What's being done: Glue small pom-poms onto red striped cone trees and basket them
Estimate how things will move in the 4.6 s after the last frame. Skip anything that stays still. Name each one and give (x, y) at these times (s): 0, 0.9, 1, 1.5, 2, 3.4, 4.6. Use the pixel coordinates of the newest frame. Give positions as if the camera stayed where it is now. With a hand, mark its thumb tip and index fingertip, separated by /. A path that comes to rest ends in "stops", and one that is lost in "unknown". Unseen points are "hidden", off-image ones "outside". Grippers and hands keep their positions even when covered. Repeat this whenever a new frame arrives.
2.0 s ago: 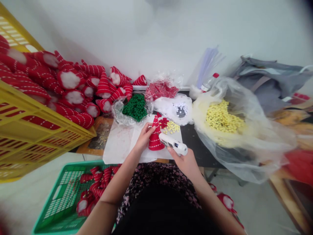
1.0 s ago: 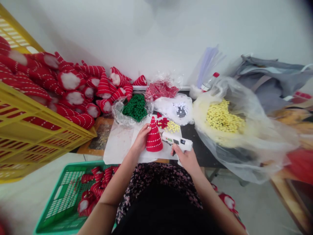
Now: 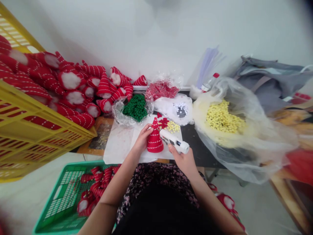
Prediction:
white hot glue gun: (175, 142) (178, 140) (177, 141) (178, 141) (187, 144) (184, 139) (184, 139)
right hand: (168, 146)/(168, 147) (170, 143)/(170, 143) (169, 143)/(169, 143) (171, 143)/(174, 144) (186, 141)/(194, 153) (154, 132)/(151, 134) (167, 125)/(165, 124)

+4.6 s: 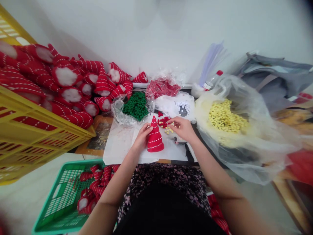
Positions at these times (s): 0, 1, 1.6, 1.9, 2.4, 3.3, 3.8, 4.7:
small yellow pom-pom: hidden (167, 130) (164, 132) (161, 135) (157, 135) (150, 138) (146, 140) (147, 141)
right hand: (169, 125)/(167, 124) (172, 130)/(168, 130) (165, 132)/(163, 132) (163, 135)/(161, 137) (159, 136)/(155, 138) (154, 141)/(153, 144) (166, 138)/(164, 139) (155, 127)/(155, 129)

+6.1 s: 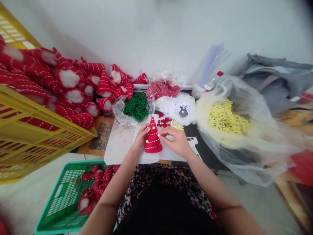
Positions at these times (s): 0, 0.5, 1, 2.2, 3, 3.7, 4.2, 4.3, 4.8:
red striped cone tree: (153, 138) (153, 138) (152, 139) (153, 139) (154, 140) (102, 183) hidden hidden hidden
small yellow pom-pom: (147, 142) (148, 142) (146, 142) (147, 141) (148, 143) (90, 188) hidden hidden hidden
small yellow pom-pom: (154, 128) (154, 128) (153, 128) (154, 128) (156, 129) (94, 166) hidden hidden hidden
small white pom-pom: (158, 135) (155, 140) (154, 141) (155, 141) (157, 142) (99, 182) hidden hidden hidden
small green pom-pom: hidden hidden (145, 110) (150, 127) (153, 127) hidden hidden hidden hidden
left hand: (151, 129)/(151, 126) (152, 129)/(150, 127) (150, 129)/(149, 127) (151, 129)/(150, 127) (154, 130)/(152, 129) (95, 167)/(94, 163) (91, 165)/(90, 161) (98, 157)/(96, 151) (94, 112)/(87, 109)
right hand: (160, 136)/(158, 138) (158, 137)/(155, 139) (147, 114)/(143, 112) (162, 127)/(158, 124) (160, 122)/(156, 122) (191, 136)/(188, 136) (194, 143)/(194, 143) (193, 143)/(194, 144) (190, 152)/(195, 150)

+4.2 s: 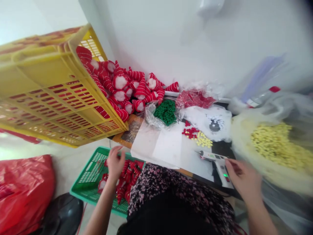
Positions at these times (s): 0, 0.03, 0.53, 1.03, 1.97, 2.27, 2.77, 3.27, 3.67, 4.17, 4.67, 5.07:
red striped cone tree: (121, 113) (121, 113) (123, 110) (175, 136) (179, 140) (181, 139) (183, 141) (186, 142) stops
white hot glue gun: (218, 163) (218, 163) (218, 163) (232, 163) (220, 163) (225, 164) (215, 165) (216, 169) (217, 170) (217, 174) (216, 175) (220, 173)
left hand: (122, 151)/(121, 148) (128, 146)/(127, 141) (133, 109)/(128, 106) (175, 135)/(167, 121) (186, 134)/(185, 129) (189, 130)/(185, 129) (189, 134)/(185, 130) (188, 132)/(187, 129) (192, 137)/(189, 130) (192, 136)/(189, 130) (192, 135)/(189, 130) (190, 134)/(187, 129)
right hand: (226, 162)/(225, 162) (225, 162)/(225, 163) (218, 171)/(225, 171) (219, 166)/(216, 164) (212, 166)/(206, 170) (216, 166)/(209, 169) (210, 169)/(204, 171) (211, 173)/(206, 176) (211, 175)/(207, 178) (211, 177)/(207, 183) (210, 177)/(208, 185) (215, 177)/(212, 173)

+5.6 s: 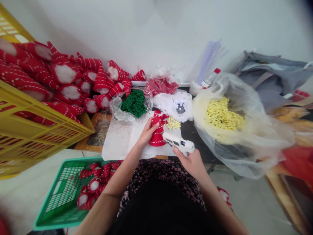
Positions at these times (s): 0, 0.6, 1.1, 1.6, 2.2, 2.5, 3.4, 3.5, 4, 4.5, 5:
white hot glue gun: (179, 144) (181, 145) (186, 142) (185, 141) (188, 144) (180, 152) (182, 153) (185, 152) (180, 145) (181, 146) (186, 141)
right hand: (175, 149)/(173, 148) (177, 150)/(173, 148) (181, 148)/(179, 148) (180, 145)/(178, 155) (182, 148)/(181, 147) (176, 156)/(177, 158) (178, 157)/(179, 157) (180, 155)/(181, 155) (175, 149)/(176, 150) (177, 150)/(178, 152) (179, 146)/(178, 151)

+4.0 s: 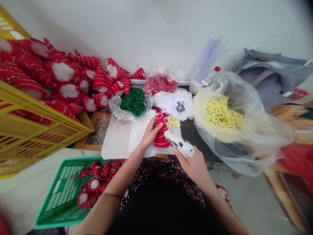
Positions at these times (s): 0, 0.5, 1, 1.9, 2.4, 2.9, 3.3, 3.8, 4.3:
red striped cone tree: (161, 133) (161, 133) (158, 133) (158, 134) (159, 135) (160, 135) (159, 136) (161, 138) (161, 139)
white hot glue gun: (179, 144) (181, 144) (186, 140) (188, 139) (183, 139) (186, 140) (188, 134) (182, 130) (192, 128)
left hand: (163, 123)/(162, 121) (162, 123)/(161, 120) (158, 123)/(158, 120) (158, 124)/(158, 120) (160, 125)/(160, 120) (158, 124)/(158, 120) (155, 121)/(159, 120) (152, 121)/(157, 120) (155, 125)/(154, 124)
right hand: (175, 147)/(176, 149) (177, 149)/(178, 151) (179, 144)/(178, 150) (180, 143)/(179, 140) (176, 143)/(175, 143) (179, 145)/(181, 140) (180, 137)/(176, 134) (175, 131)/(170, 129) (184, 127)/(182, 131)

